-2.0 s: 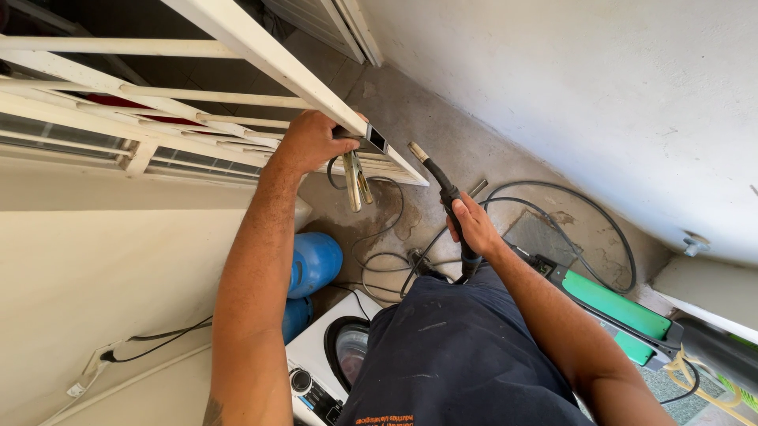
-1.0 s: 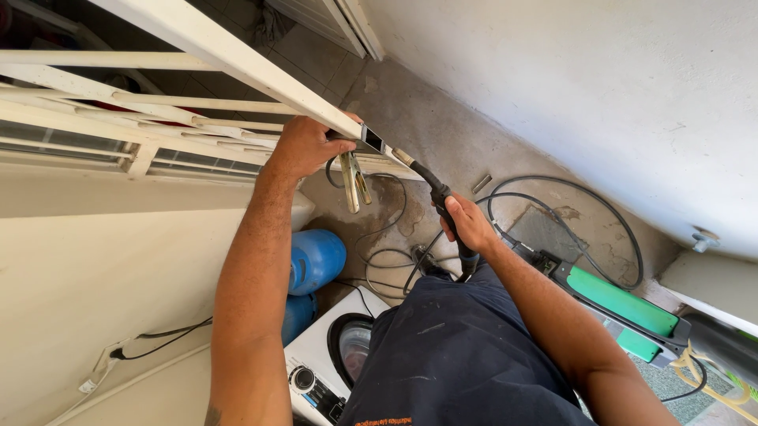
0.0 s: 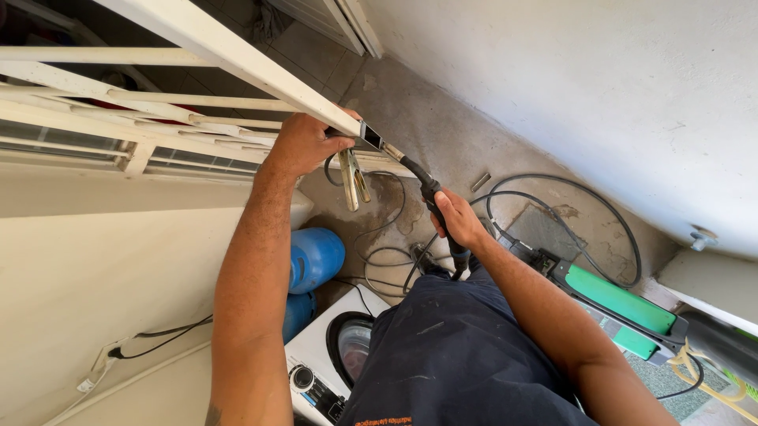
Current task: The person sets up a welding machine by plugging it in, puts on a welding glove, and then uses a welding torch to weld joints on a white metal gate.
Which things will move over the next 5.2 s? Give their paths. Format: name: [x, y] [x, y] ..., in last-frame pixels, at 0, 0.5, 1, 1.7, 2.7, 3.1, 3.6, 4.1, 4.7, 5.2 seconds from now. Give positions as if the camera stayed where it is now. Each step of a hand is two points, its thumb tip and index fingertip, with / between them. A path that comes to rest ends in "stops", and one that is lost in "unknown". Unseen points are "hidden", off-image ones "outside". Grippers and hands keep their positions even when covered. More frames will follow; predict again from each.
black welding torch: [432, 194] [439, 195] [435, 196] [440, 197] [445, 201] [451, 202] [433, 191] stops
right hand: [439, 189]/[431, 213] [444, 187]/[437, 216] [441, 189]/[436, 218] [446, 190]/[438, 220] [454, 197]/[436, 220] [461, 199]/[440, 215] [446, 188]/[420, 196] [445, 188]/[423, 200] [443, 185]/[421, 196] [443, 181]/[421, 197]

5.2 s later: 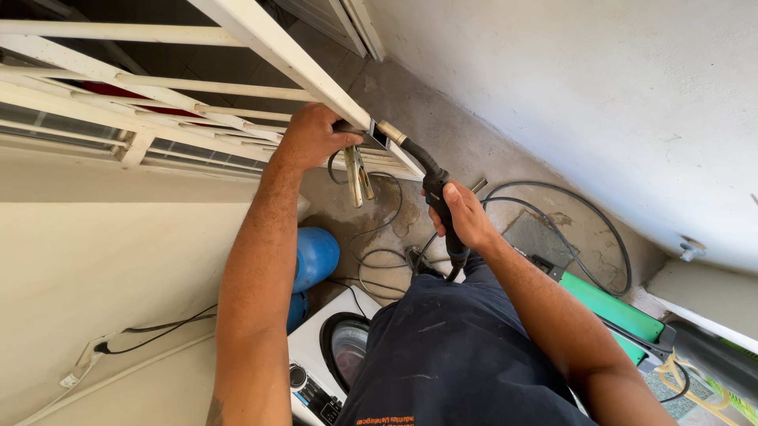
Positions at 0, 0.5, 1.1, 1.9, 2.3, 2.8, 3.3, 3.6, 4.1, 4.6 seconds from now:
black welding torch: [436, 186] [438, 187] [436, 184] [448, 180] [447, 184] [447, 191] [449, 193] [448, 195] [446, 198] [441, 201]
metal lock box: [366, 130] [367, 127] [368, 125] [368, 139] [365, 145] stops
left hand: [358, 140]/[355, 119] [360, 138]/[357, 115] [362, 134]/[359, 112] [356, 144]/[356, 117] [359, 158]/[354, 129] stops
right hand: [448, 181]/[425, 197] [451, 182]/[427, 197] [448, 178]/[428, 202] [464, 178]/[431, 192] [462, 183]/[431, 194] [462, 193]/[431, 200] [464, 196]/[432, 203] [464, 197]/[431, 205] [463, 200]/[431, 205] [456, 200]/[428, 222]

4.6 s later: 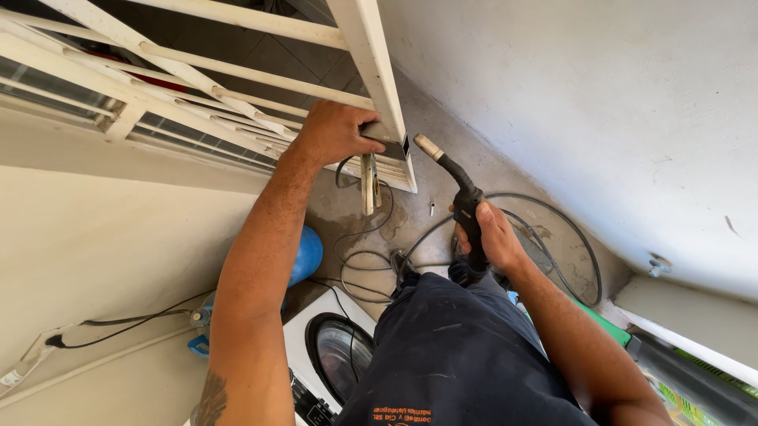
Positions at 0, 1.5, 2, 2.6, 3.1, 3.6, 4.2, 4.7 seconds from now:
black welding torch: [468, 200] [465, 197] [464, 198] [464, 196] [463, 196] [463, 196] [464, 195] [481, 187]
right hand: [486, 200]/[451, 220] [482, 198]/[448, 213] [482, 200]/[446, 208] [481, 199]/[445, 209] [480, 197]/[446, 213] [480, 196]/[449, 216] [480, 196]/[448, 215] [459, 209]/[463, 177]

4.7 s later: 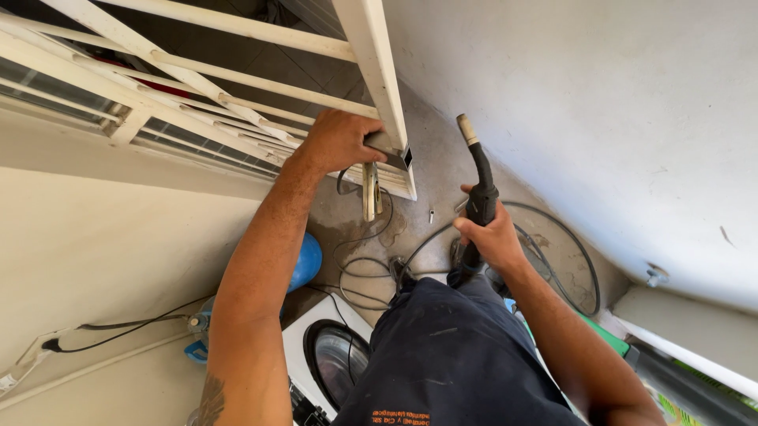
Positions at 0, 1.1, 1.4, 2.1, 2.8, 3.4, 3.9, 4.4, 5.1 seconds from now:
black welding torch: [482, 195] [477, 248] [454, 296] [442, 373] [455, 359] [384, 245] [332, 175] [273, 80] [321, 67]
metal lock box: [391, 150] [412, 339] [421, 383] outside [408, 398] [420, 358] [349, 314] [275, 157] [218, 203]
left hand: [384, 161]/[386, 136] [399, 329]/[388, 306] [398, 407]/[384, 380] outside [395, 419]/[389, 386] [432, 370]/[426, 366] [359, 327]/[361, 312] [275, 172]/[288, 152] [234, 209]/[244, 186]
right hand: [460, 217]/[464, 186] [456, 310]/[441, 257] [445, 363]/[422, 316] outside/[409, 398] [427, 423]/[426, 361] [388, 296]/[370, 267] [379, 344]/[365, 316] [293, 260]/[297, 266] [283, 181]/[288, 175]

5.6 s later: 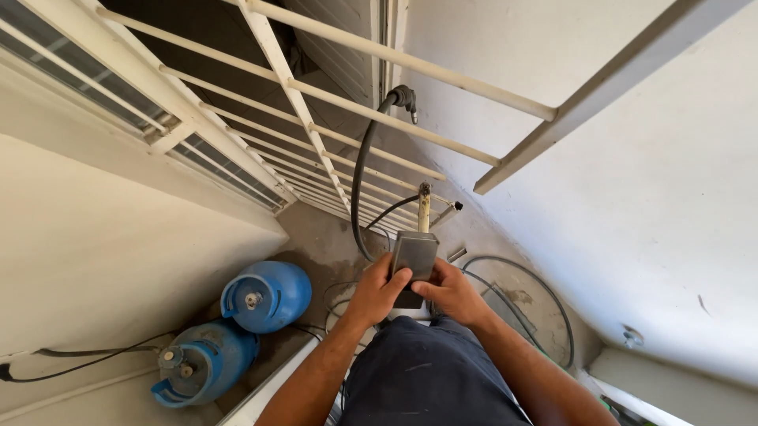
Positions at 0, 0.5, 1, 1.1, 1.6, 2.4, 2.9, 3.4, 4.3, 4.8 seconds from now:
metal lock box: [412, 267] [482, 271] [473, 203] [472, 205] [480, 206] [449, 198] stops
left hand: [408, 267]/[412, 264] [439, 276]/[439, 272] [478, 225]/[465, 188] [473, 218]/[466, 177] [470, 204]/[460, 177] [453, 200]/[450, 179] [453, 196]/[445, 178] [450, 198]/[444, 178] [452, 200]/[442, 178] [456, 198]/[448, 175]
right hand: [410, 285]/[412, 268] [478, 291]/[486, 278] [477, 221]/[486, 208] [475, 218]/[484, 204] [477, 220]/[486, 206] [448, 217]/[456, 202] stops

